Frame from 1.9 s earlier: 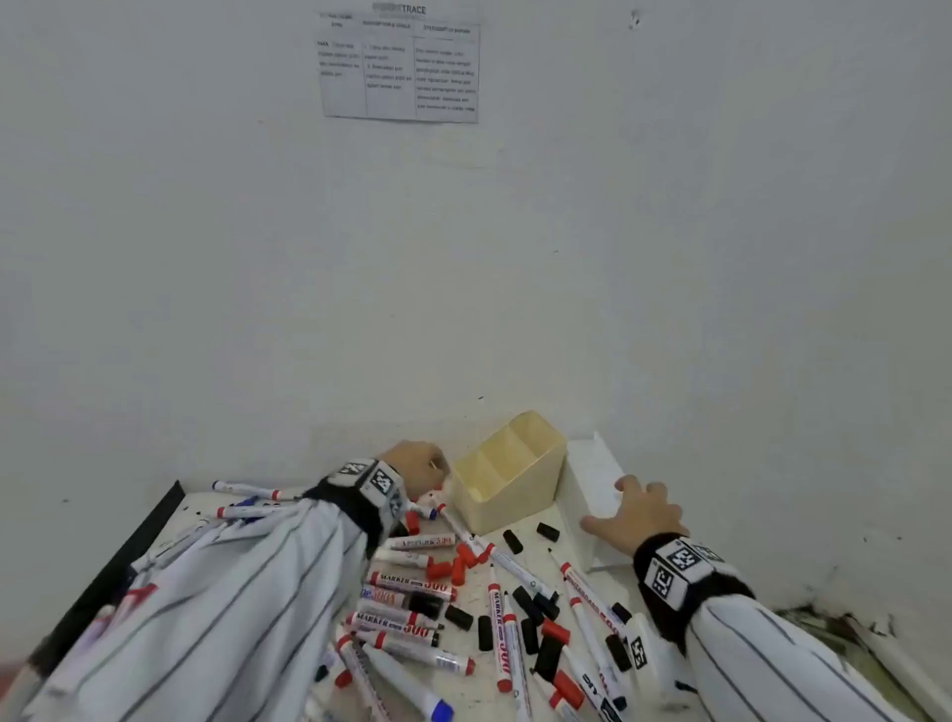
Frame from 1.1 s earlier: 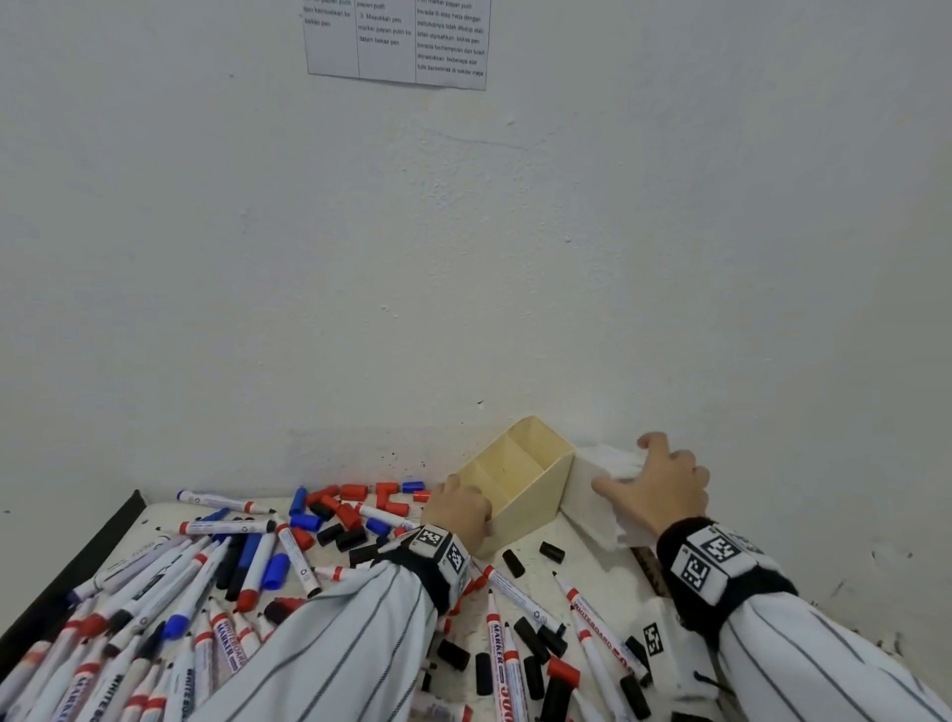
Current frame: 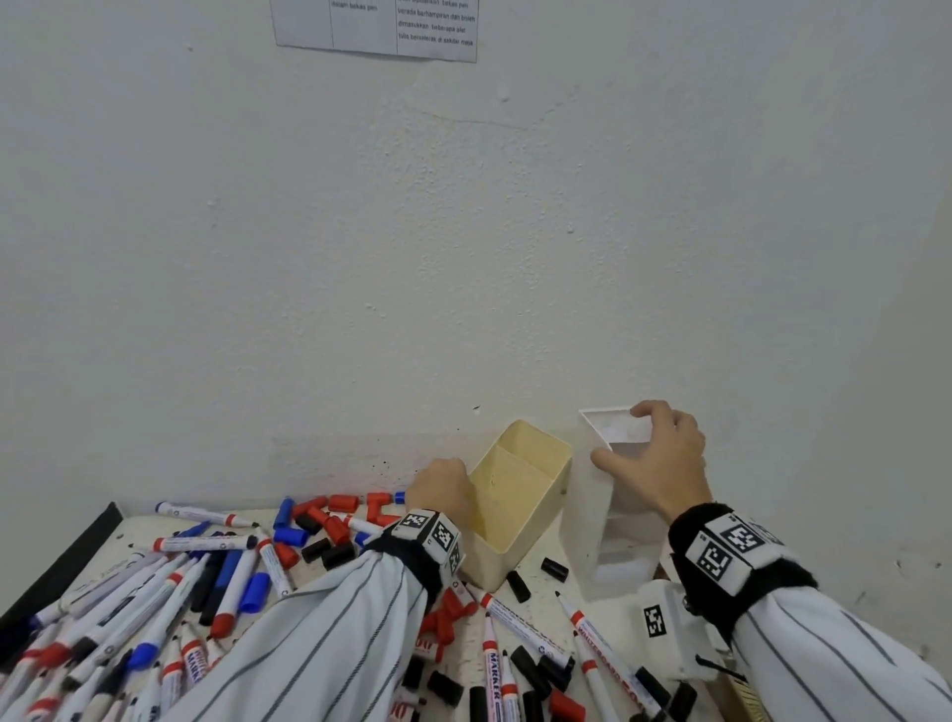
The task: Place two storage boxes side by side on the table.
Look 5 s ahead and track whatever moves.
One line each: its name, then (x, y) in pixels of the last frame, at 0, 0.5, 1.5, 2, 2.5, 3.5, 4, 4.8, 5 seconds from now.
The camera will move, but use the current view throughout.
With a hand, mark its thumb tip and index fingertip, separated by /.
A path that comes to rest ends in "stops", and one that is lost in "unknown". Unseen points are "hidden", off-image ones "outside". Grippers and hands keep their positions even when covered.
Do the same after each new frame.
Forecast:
cream storage box: (515, 499) (501, 504) (559, 496) (544, 506) (562, 504) (538, 502) (537, 502) (541, 505) (525, 497)
white storage box: (613, 503) (593, 519) (650, 497) (633, 499) (652, 491) (610, 453) (606, 448) (613, 449) (609, 457)
left hand: (456, 482)/(457, 481) (452, 484)/(451, 486) (521, 509)/(521, 501) (496, 513)/(498, 498) (516, 523)/(521, 512) (488, 501)/(496, 476) (489, 503)/(499, 478) (500, 495)/(493, 474) (489, 524)/(475, 532)
right hand: (597, 453)/(628, 412) (587, 489)/(604, 430) (624, 463)/(665, 428) (605, 463)/(644, 427) (620, 456)/(663, 423) (572, 462)/(649, 424) (567, 459)/(641, 429) (581, 462)/(664, 437) (630, 485)/(638, 501)

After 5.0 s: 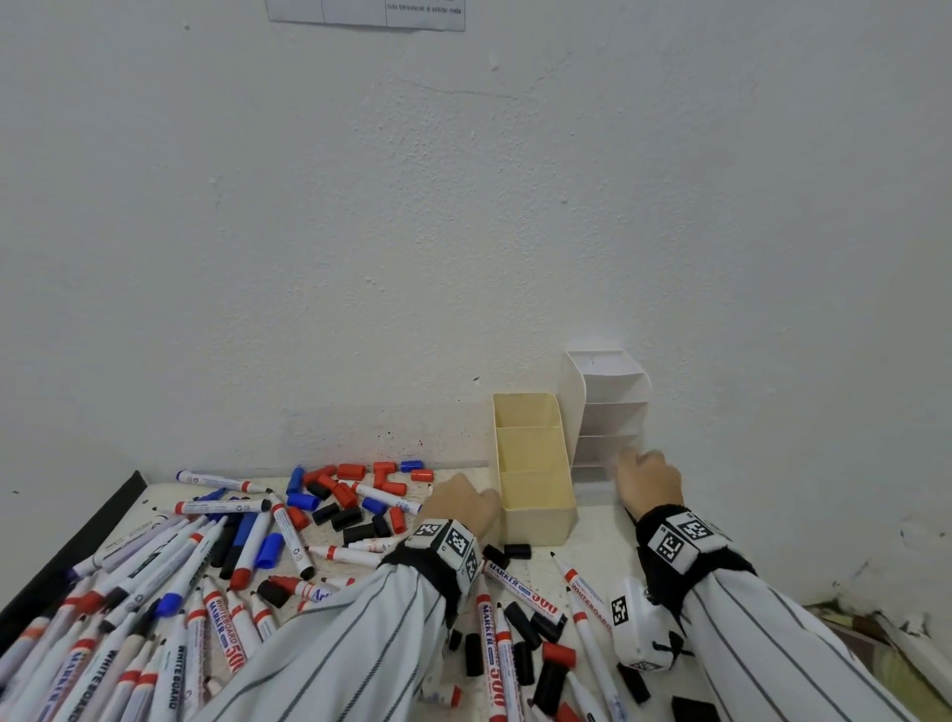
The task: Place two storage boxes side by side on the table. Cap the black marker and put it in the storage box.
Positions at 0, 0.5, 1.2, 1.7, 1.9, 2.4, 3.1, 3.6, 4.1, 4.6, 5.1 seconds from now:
black marker: (591, 598) (596, 611) (478, 509) (459, 515) (450, 519) (454, 535) (522, 405) (532, 420) stops
black marker cap: (495, 557) (479, 536) (454, 503) (433, 519) (427, 520) (481, 459) (549, 380) (538, 408) (534, 417) stops
black marker: (524, 592) (524, 592) (524, 592) (524, 592) (524, 592) (524, 592) (524, 592) (522, 587) (450, 483) (407, 508) (412, 537)
black marker cap: (518, 551) (518, 551) (518, 551) (518, 551) (518, 551) (518, 551) (518, 551) (518, 551) (518, 551) (517, 556) (502, 523)
left hand: (488, 488)/(475, 496) (507, 552)/(486, 531) (459, 509)/(469, 485) (437, 521)/(456, 492) (431, 493)/(451, 490) (459, 465)/(466, 474) (502, 566)/(506, 558) (503, 544)/(494, 536) (464, 485)/(460, 476) (420, 512)/(412, 494) (409, 542)/(413, 513)
right hand: (624, 450)/(633, 466) (568, 578)/(586, 570) (500, 501)/(499, 513) (460, 512)/(459, 514) (442, 522)/(441, 511) (454, 494)/(459, 538) (544, 391)/(546, 361) (547, 411)/(542, 395) (511, 457)/(508, 471) (528, 561)/(520, 561) (494, 525)/(479, 510)

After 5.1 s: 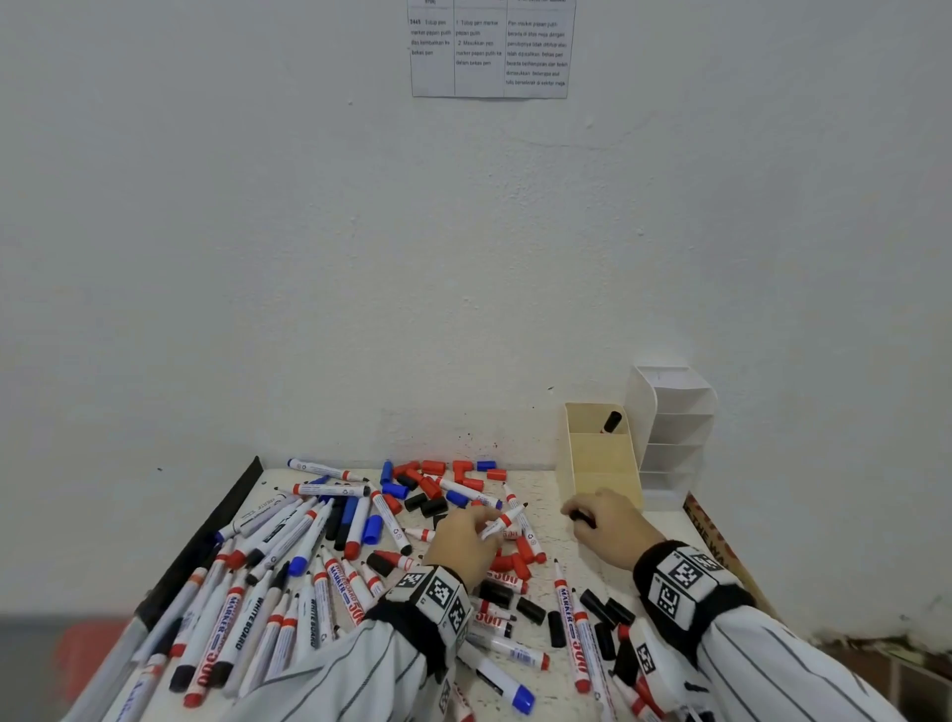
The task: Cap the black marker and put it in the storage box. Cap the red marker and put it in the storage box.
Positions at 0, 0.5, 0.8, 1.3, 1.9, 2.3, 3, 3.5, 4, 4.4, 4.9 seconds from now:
black marker: (501, 523) (523, 529) (541, 532) (579, 535) (611, 472) (610, 407) hidden hidden hidden hidden hidden
black marker cap: (580, 517) (569, 500) (559, 514) (585, 516) (636, 421) (632, 389) (609, 423) stops
red marker: (571, 631) (571, 631) (571, 631) (571, 631) (571, 631) (566, 656) (526, 544) (506, 551) (486, 569) (458, 535) (485, 554)
red marker cap: hidden hidden hidden hidden hidden hidden hidden hidden hidden (519, 571) (530, 530)
left hand: (501, 526)/(502, 502) (518, 524)/(524, 502) (539, 523)/(543, 510) (575, 517)/(584, 547) (572, 569)/(554, 578) (558, 578)/(541, 571) (528, 492)/(518, 504) (506, 504)/(502, 523) (488, 519)/(483, 535) (463, 527)/(454, 535) (488, 569)/(480, 542)
right hand: (574, 517)/(558, 504) (570, 505)/(556, 491) (560, 498)/(558, 512) (578, 480)/(591, 522) (623, 414)/(622, 427) (627, 389)/(626, 379) (621, 427)/(612, 425) (556, 533)/(563, 532) (546, 603)/(556, 591) (518, 579)/(506, 577) (534, 525)/(521, 517)

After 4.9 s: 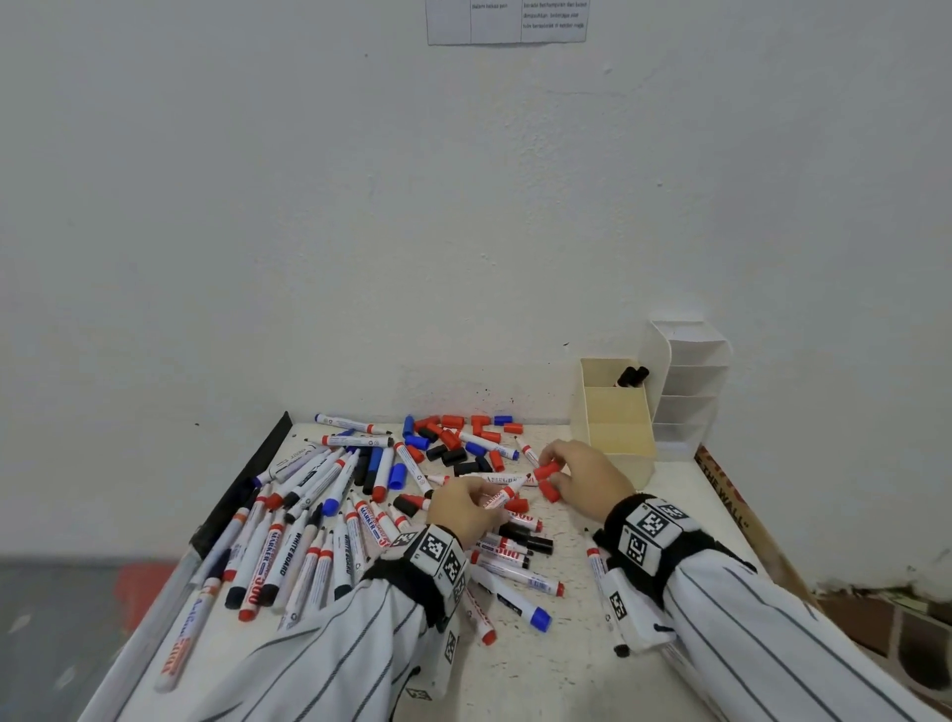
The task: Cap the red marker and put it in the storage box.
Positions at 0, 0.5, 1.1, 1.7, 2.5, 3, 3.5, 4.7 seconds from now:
red marker: (504, 494) (528, 497) (571, 481) (599, 465) (642, 414) stops
red marker cap: (546, 472) (555, 478) (581, 470) (621, 427) (652, 400) stops
black marker: (607, 598) (607, 598) (607, 598) (607, 598) (608, 612) (589, 560) (522, 523) (541, 504)
left hand: (506, 508)/(499, 485) (527, 508)/(527, 486) (575, 471)/(569, 508) (596, 500)/(573, 474) (607, 558)/(576, 553) (584, 500)/(578, 521) (532, 461)/(525, 479) (538, 501)/(541, 496)
right hand: (550, 469)/(537, 462) (559, 476)/(543, 470) (574, 440)/(591, 478) (612, 406)/(617, 429) (653, 404)/(645, 397) (627, 453)/(632, 456) (605, 568)/(624, 551) (575, 483)/(568, 482)

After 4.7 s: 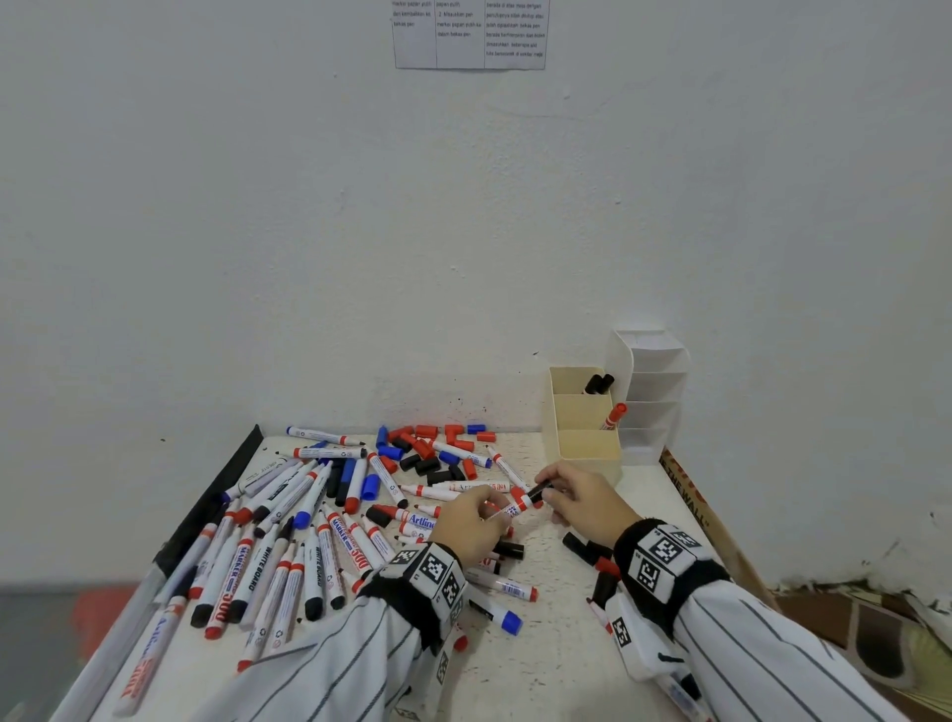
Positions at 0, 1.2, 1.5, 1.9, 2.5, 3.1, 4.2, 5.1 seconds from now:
black marker: (512, 509) (535, 461) (585, 376) (578, 378) hidden hidden hidden hidden
black marker cap: (538, 490) (563, 421) (612, 350) (592, 361) (573, 383) (584, 384) stops
red marker: hidden hidden hidden hidden hidden (480, 557) (546, 505) (576, 523)
red marker cap: (608, 567) (608, 567) (608, 567) (608, 567) (608, 567) (608, 568) (578, 471) (591, 509)
left hand: (508, 506)/(510, 501) (530, 525)/(519, 499) (469, 555)/(477, 555) (446, 551)/(455, 546) (444, 554)/(451, 549) (482, 542)/(473, 535) (553, 508)/(548, 468) (570, 512)/(578, 532)
right hand: (544, 487)/(536, 487) (561, 402)/(559, 421) (607, 349)/(605, 340) (595, 362)/(589, 355) (580, 379)/(576, 382) (606, 561)/(601, 545) (584, 466)/(577, 456) (587, 468)/(611, 519)

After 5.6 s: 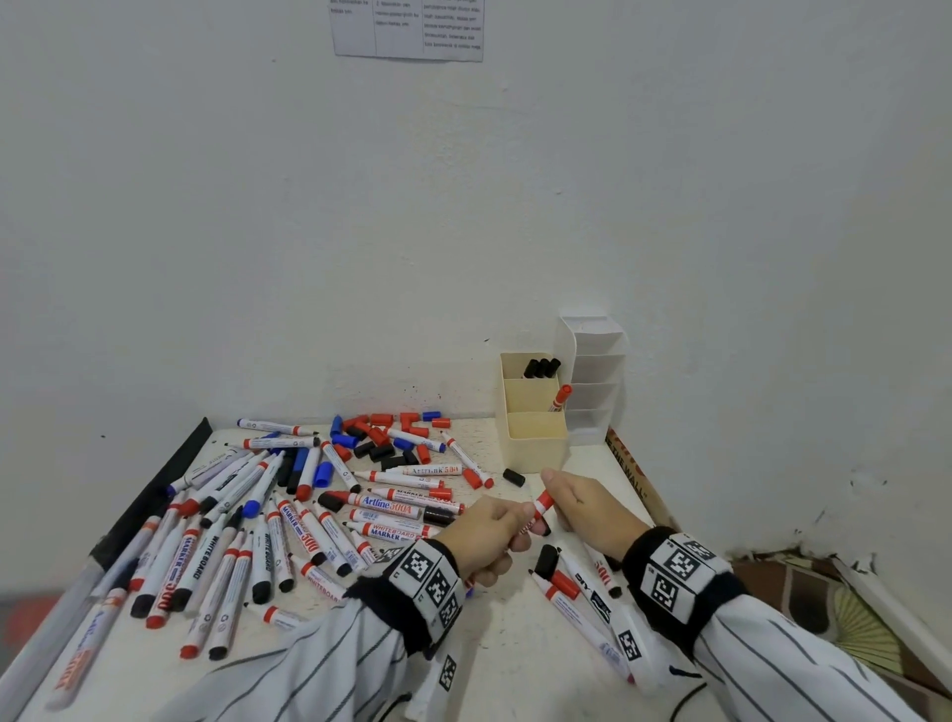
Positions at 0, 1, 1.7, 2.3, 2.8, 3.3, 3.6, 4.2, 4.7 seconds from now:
red marker: (537, 512) (574, 440) (549, 401) stops
red marker cap: (546, 499) (610, 408) (557, 390) stops
red marker: (583, 625) (541, 600) (485, 503) (472, 505) (465, 502) (473, 507) (467, 507) (455, 507) (466, 497)
red marker cap: (565, 584) (565, 584) (565, 584) (568, 565) (550, 459) (501, 467) (489, 481) (473, 487) (466, 490)
left hand: (534, 497)/(542, 529) (542, 566)/(532, 547) (488, 516)/(473, 463) (476, 515)/(465, 482) (465, 522)/(459, 490) (457, 533)/(470, 498) (445, 528)/(456, 497) (451, 525)/(445, 506) (447, 495)/(453, 528)
right hand: (542, 468)/(554, 507) (605, 397)/(603, 412) (566, 394)/(556, 387) (548, 559)/(567, 528) (545, 461)/(542, 454) (515, 465)/(501, 452) (505, 477)/(489, 467) (478, 458)/(484, 491) (473, 452)/(482, 490)

